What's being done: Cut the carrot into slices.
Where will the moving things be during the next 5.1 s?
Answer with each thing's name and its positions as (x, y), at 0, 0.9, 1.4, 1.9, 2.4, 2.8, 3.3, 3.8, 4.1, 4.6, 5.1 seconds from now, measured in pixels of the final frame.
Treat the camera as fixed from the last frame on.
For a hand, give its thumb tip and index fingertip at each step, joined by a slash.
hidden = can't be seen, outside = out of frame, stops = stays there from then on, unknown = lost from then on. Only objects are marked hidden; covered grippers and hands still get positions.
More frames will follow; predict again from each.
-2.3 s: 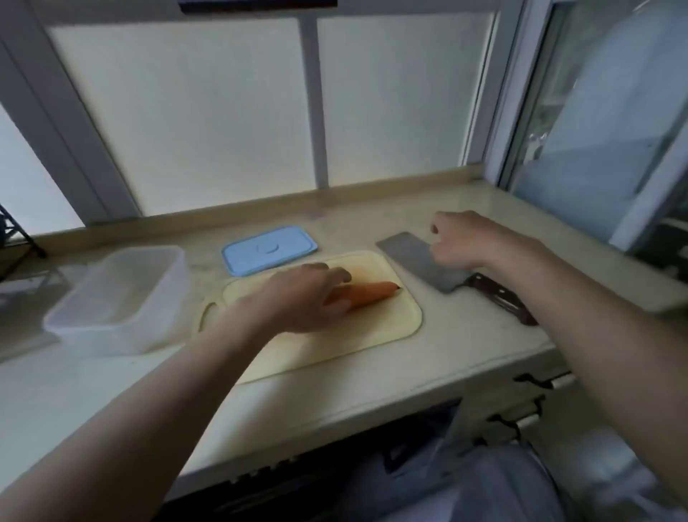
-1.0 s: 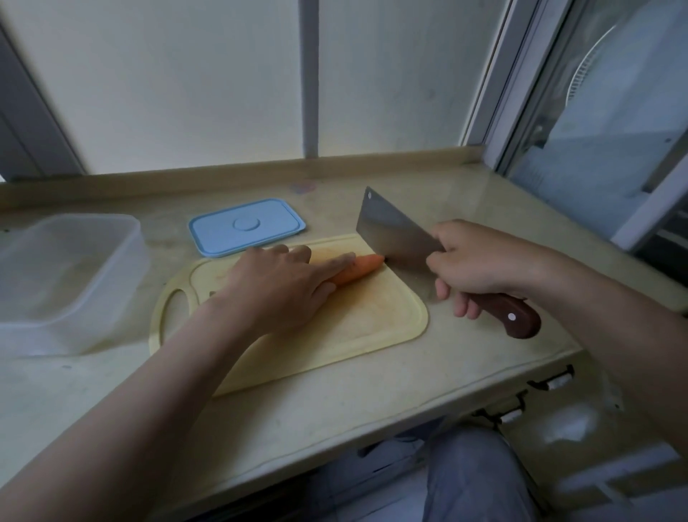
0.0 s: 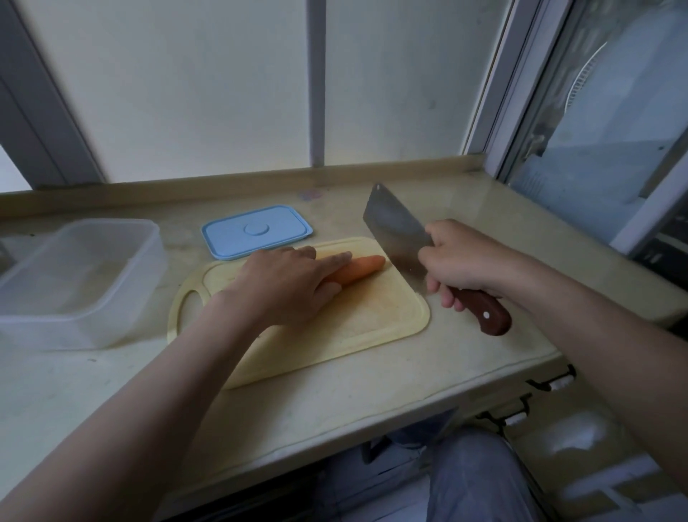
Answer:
cleaver with wooden handle: (417, 252) (381, 254) (367, 263) (401, 271) (403, 273) (407, 262) (413, 268) (408, 265) (417, 266) (403, 268) (410, 264)
orange carrot: (320, 279) (257, 295) (264, 313) (272, 289) (286, 282) (289, 278) (289, 280) (300, 274) stops
left hand: (346, 275)/(359, 240) (275, 265)/(258, 247) (294, 294)/(259, 291) (278, 304)/(283, 277) (302, 281)/(328, 242) (307, 275)/(327, 239) (308, 277)/(328, 241) (317, 275)/(333, 243) stops
right hand: (430, 252)/(418, 254) (398, 256)/(381, 258) (388, 268)/(370, 269) (415, 267)/(405, 272) (415, 271)/(392, 247) (416, 251)/(382, 201) (426, 259)/(387, 213) (419, 258)/(392, 210) (435, 259)/(403, 206) (416, 264)/(382, 212) (428, 261)/(399, 205)

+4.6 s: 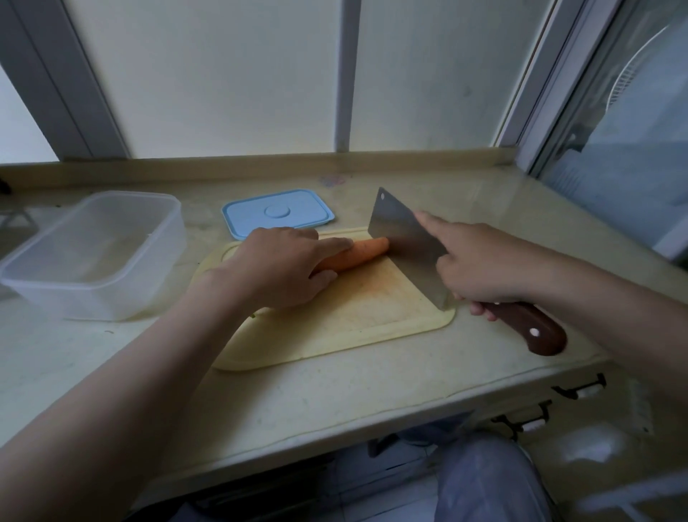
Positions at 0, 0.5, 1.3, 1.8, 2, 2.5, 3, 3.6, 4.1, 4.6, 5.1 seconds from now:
cleaver with wooden handle: (430, 258) (439, 254) (436, 252) (428, 261) (420, 262) (428, 269) (418, 269) (431, 272) (421, 268) (411, 273) (420, 272)
right hand: (446, 255)/(411, 198) (459, 252)/(430, 191) (452, 252)/(427, 188) (436, 257)/(405, 197) (433, 259)/(407, 199) (441, 268)/(419, 203) (426, 266)/(405, 205) (442, 272)/(418, 208) (434, 268)/(415, 203) (421, 267)/(394, 205) (432, 272)/(415, 204)

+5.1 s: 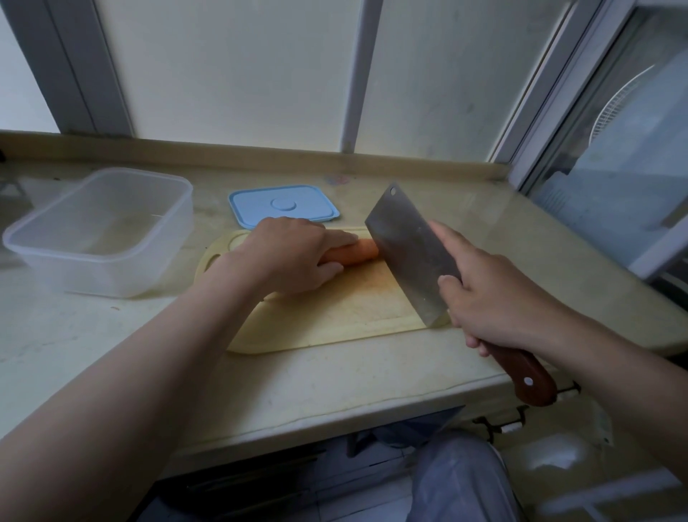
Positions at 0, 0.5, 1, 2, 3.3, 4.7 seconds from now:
left hand: (346, 256)/(362, 226) (347, 257)/(363, 228) (347, 257)/(364, 227) (344, 260)/(348, 240) (345, 262)/(351, 237) (344, 261)/(331, 244)
right hand: (439, 271)/(427, 206) (429, 270)/(416, 207) (434, 269)/(424, 206) (428, 262)/(418, 199) (430, 272)/(417, 206) (426, 281)/(407, 212)

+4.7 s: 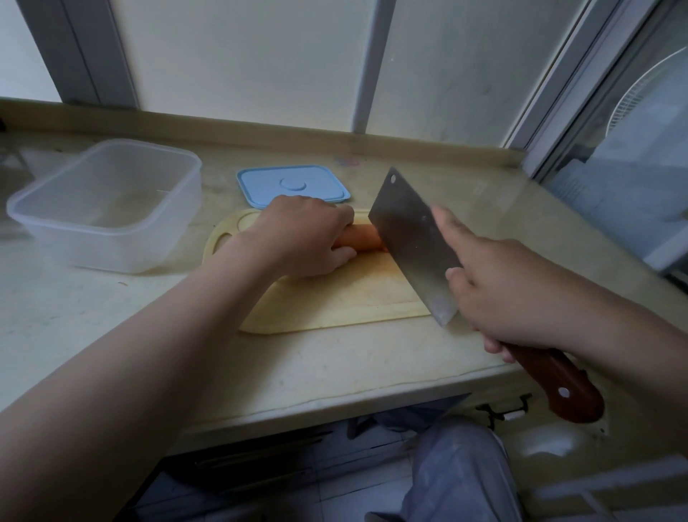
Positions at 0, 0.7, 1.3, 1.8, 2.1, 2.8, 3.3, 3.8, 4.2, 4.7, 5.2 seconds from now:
cleaver with wooden handle: (436, 263) (421, 250) (414, 258) (421, 250) (433, 260) (405, 261) (421, 249) (430, 259) (431, 259) (430, 261) (394, 254)
orange carrot: (332, 239) (332, 238) (332, 238) (332, 238) (331, 238) (316, 235) stops
left hand: (356, 244)/(343, 226) (356, 244)/(341, 228) (354, 243)/(343, 223) (354, 243)/(342, 226) (355, 244)/(341, 227) (330, 246)/(337, 204) (325, 249)/(332, 214) stops
right hand: (443, 265)/(426, 193) (433, 247)/(421, 179) (425, 264)/(397, 193) (432, 248)/(419, 177) (445, 256)/(426, 186) (414, 259)/(397, 195) (432, 243)/(415, 172) (443, 252)/(419, 177) (442, 251)/(423, 178) (442, 254)/(421, 179) (408, 253)/(380, 188)

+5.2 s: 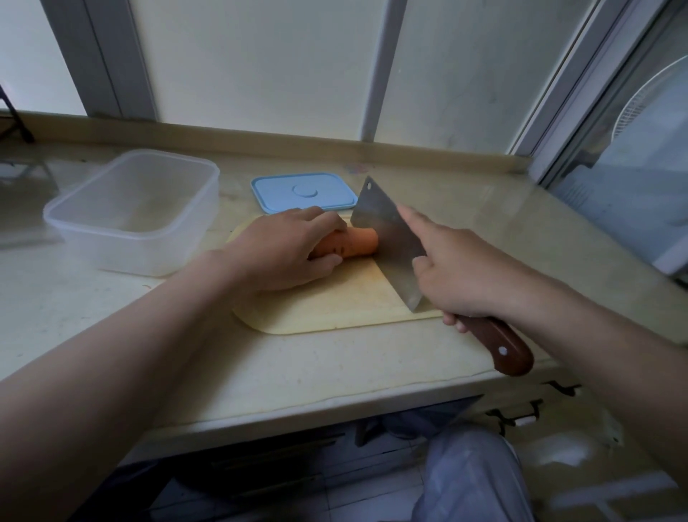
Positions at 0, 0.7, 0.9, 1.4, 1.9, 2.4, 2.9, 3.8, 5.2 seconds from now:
cleaver with wooden handle: (406, 256) (432, 264) (434, 264) (434, 267) (433, 258) (421, 252) (434, 273) (421, 248) (413, 252)
right hand: (420, 255)/(392, 193) (444, 256)/(428, 189) (446, 257)/(430, 189) (446, 260)/(427, 191) (444, 251)/(415, 182) (434, 251)/(419, 179) (445, 268)/(422, 195) (438, 250)/(425, 176) (434, 251)/(393, 185)

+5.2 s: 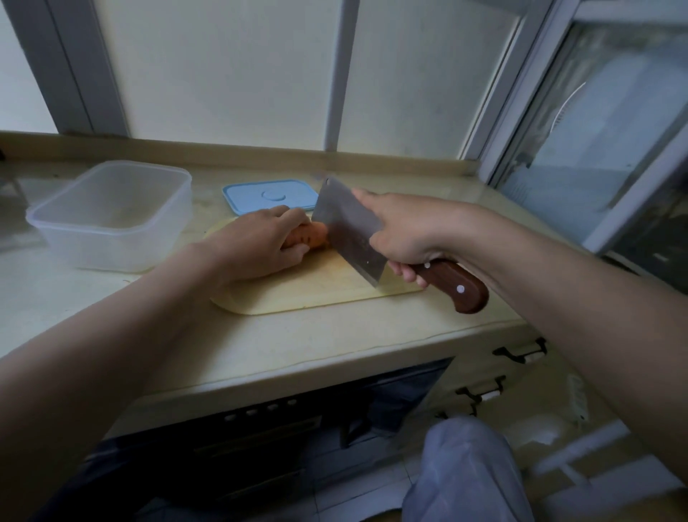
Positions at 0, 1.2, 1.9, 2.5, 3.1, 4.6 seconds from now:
cleaver with wooden handle: (369, 237) (370, 220) (381, 238) (343, 238) (367, 228) (356, 228)
right hand: (385, 234)/(348, 181) (382, 217)/(377, 218) (388, 230)/(370, 169) (356, 238)/(335, 181) (380, 223)/(360, 164) (366, 225)/(349, 165)

